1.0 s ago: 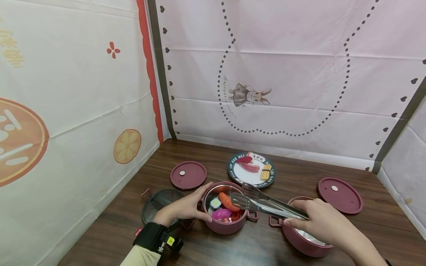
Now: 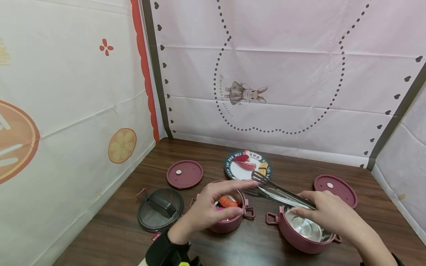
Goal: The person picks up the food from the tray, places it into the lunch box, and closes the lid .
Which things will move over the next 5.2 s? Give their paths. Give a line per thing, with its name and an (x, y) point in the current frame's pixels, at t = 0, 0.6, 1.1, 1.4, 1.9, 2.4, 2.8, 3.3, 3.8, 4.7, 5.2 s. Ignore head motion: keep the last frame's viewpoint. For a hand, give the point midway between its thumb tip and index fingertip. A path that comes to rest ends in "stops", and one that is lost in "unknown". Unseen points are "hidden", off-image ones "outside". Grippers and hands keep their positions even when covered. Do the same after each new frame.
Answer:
metal tongs: (282, 193) (282, 188) (279, 186) (279, 185) (277, 184) (277, 164) (277, 170) (275, 173) (293, 171) hidden hidden
yellow egg sushi with black band: (263, 168) (263, 168) (263, 168) (263, 168) (263, 168) (263, 168) (263, 168) (260, 171) (272, 163) (290, 203) (300, 224)
left hand: (240, 195) (271, 216) (281, 212) stops
right hand: (282, 205) (287, 198) (284, 197) (284, 196) (283, 193) (282, 173) (281, 180) (279, 182) (297, 178) unknown

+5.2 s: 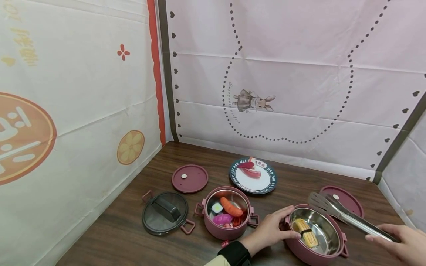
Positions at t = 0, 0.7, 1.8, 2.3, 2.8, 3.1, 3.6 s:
metal tongs: hidden (302, 180) (268, 171) (268, 174) (273, 172) (276, 171) (281, 168)
red tuna sushi: (251, 174) (251, 174) (251, 174) (252, 173) (257, 169) (259, 168) (262, 167)

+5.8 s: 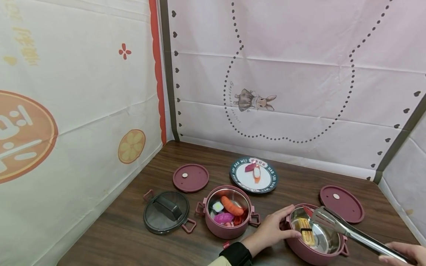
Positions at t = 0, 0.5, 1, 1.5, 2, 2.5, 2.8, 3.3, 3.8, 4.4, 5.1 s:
metal tongs: hidden hidden (347, 221) (319, 195) (296, 180) (285, 173) (279, 170) (271, 168) (270, 174) (272, 172) (287, 175)
white and orange shrimp sushi: (257, 174) (257, 174) (257, 174) (257, 174) (257, 174) (257, 174) (257, 174) (257, 174) (259, 176) (260, 173) (271, 174)

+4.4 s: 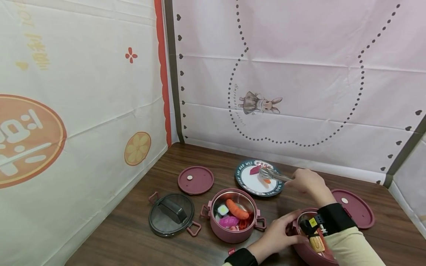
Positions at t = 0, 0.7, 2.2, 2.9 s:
metal tongs: (277, 176) (293, 180) (282, 178) (279, 176)
white and orange shrimp sushi: (265, 177) (276, 178) (264, 183) (262, 180)
right hand: (280, 187) (295, 191) (289, 171) (285, 174)

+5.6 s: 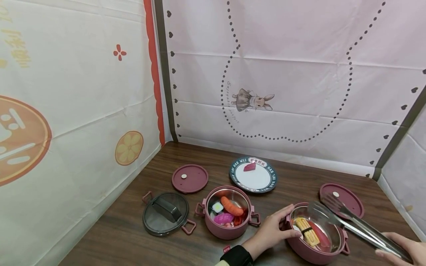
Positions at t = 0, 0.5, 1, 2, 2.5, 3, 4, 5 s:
metal tongs: hidden (352, 201) (322, 171) (280, 151) (272, 159) (265, 163) (265, 159) (273, 164)
magenta toy food slice: (250, 167) (250, 167) (250, 167) (250, 167) (250, 167) (250, 167) (250, 165) (254, 160)
left hand: (288, 217) (289, 217) (288, 217) (289, 217) (289, 217) (288, 226) (289, 223) (289, 217)

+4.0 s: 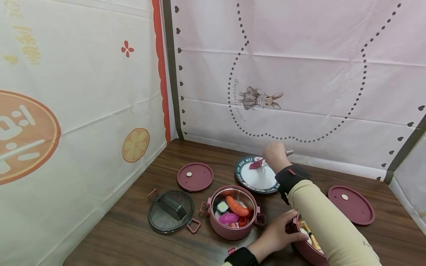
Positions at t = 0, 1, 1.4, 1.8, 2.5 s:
metal tongs: (272, 159) (280, 164) (284, 164) (281, 166) (282, 169)
right hand: (265, 161) (285, 168) (288, 170) (284, 175) (284, 179)

